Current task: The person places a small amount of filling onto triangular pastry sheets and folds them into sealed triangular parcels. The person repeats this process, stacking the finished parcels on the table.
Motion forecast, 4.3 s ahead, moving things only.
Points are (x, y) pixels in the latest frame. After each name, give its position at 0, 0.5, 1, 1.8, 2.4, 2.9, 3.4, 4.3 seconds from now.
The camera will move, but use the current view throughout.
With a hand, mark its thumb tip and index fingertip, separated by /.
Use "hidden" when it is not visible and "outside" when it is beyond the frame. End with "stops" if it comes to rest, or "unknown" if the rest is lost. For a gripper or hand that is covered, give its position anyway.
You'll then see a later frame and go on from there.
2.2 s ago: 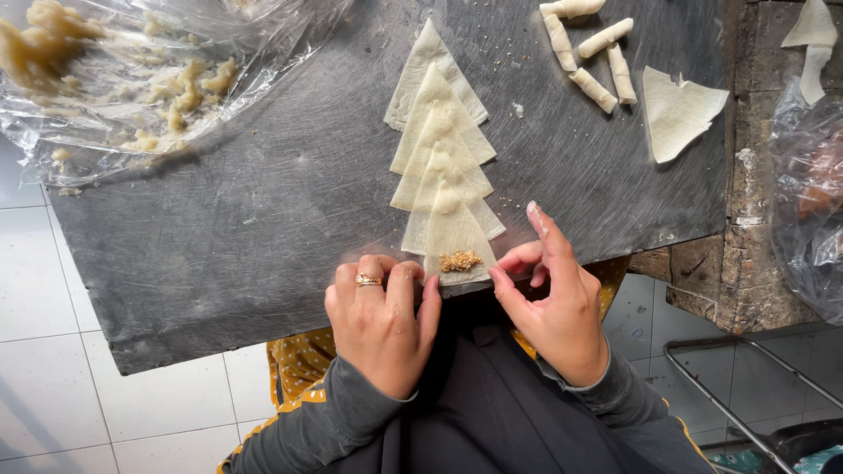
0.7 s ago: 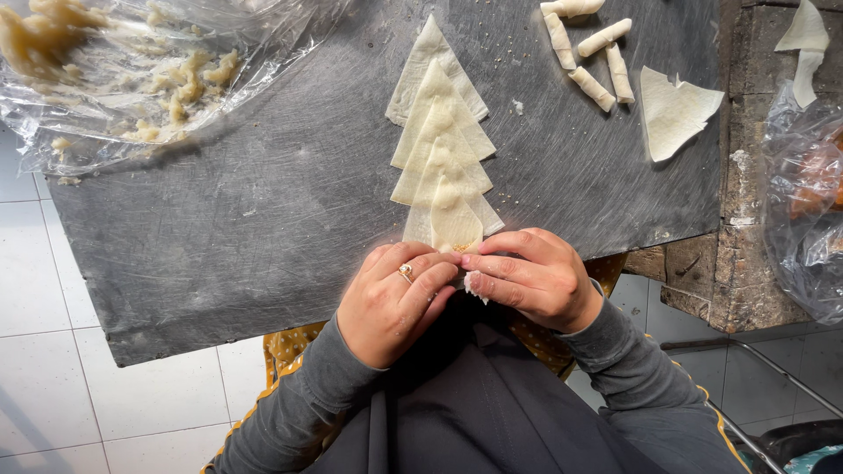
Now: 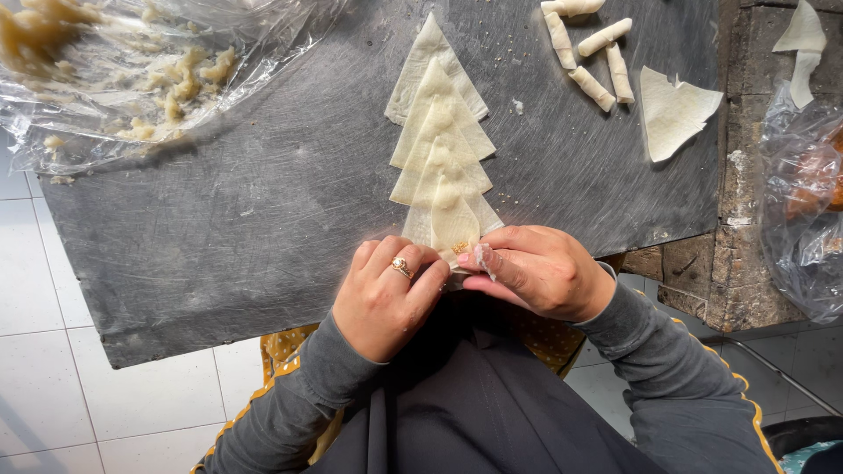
triangular pastry sheet with filling: (453, 229) (449, 225) (449, 228) (444, 219) (445, 217) (448, 215) (440, 203) (443, 200)
left hand: (438, 284)/(444, 262) (438, 274)/(447, 252) (438, 278)/(445, 254) (440, 256)/(440, 245) (445, 252)/(453, 241) (438, 259)/(440, 243) (442, 245)/(443, 238) (439, 244)/(437, 233)
right hand: (469, 285)/(472, 247) (472, 267)/(447, 241) (471, 274)/(470, 256) (468, 254)/(450, 197) (473, 248)/(451, 196) (482, 257)/(450, 233) (471, 243)/(449, 179) (469, 242)/(437, 207)

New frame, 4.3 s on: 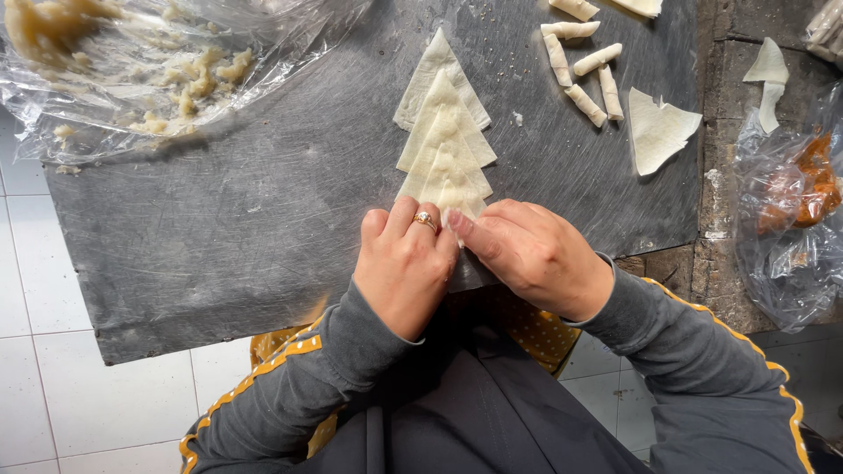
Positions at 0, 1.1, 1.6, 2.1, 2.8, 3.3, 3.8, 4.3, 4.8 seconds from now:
triangular pastry sheet with filling: (454, 201) (459, 203) (460, 199) (459, 196) (457, 178) (517, 147) (577, 144) (570, 110) hidden
left hand: (445, 246)/(443, 236) (450, 231)/(446, 229) (445, 225)/(448, 217) (432, 220)/(447, 190) (428, 211)/(441, 163) (439, 221)/(432, 159) (436, 219)/(430, 169) (410, 248)/(420, 193) (413, 262)/(425, 210)
right hand: (474, 245)/(449, 208) (474, 226)/(463, 166) (470, 216)/(488, 168) (477, 217)/(508, 188) (468, 199)/(516, 150) (545, 148)/(648, 40) (669, 154)/(815, 102) (580, 125)/(662, 24) outside

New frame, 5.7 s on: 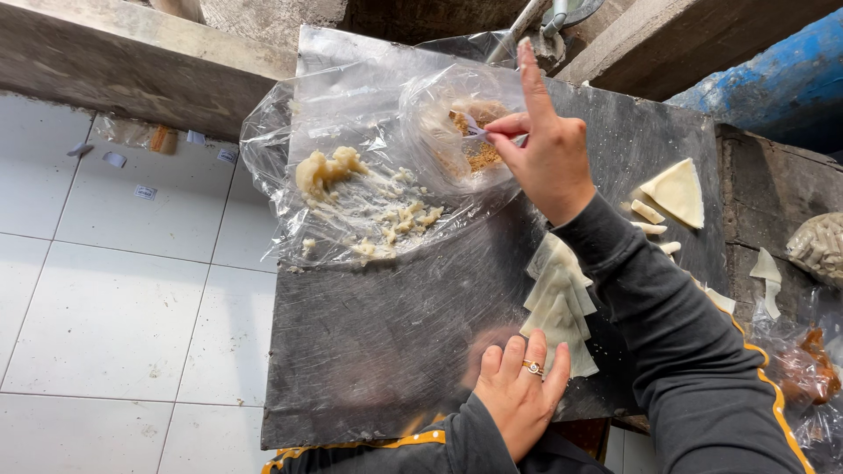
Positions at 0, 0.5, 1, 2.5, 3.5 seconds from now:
small folded paper scoop: (474, 128) (559, 278) (576, 341) (626, 357) (621, 315)
left hand: (547, 384)/(561, 344) (552, 363)/(550, 329) (561, 373)/(558, 335) (564, 366)/(568, 351) (534, 357)/(531, 347)
right hand: (487, 130)/(530, 45) (589, 275)/(647, 213) (629, 353)/(602, 365) (675, 389)/(706, 396) (649, 334)/(710, 299)

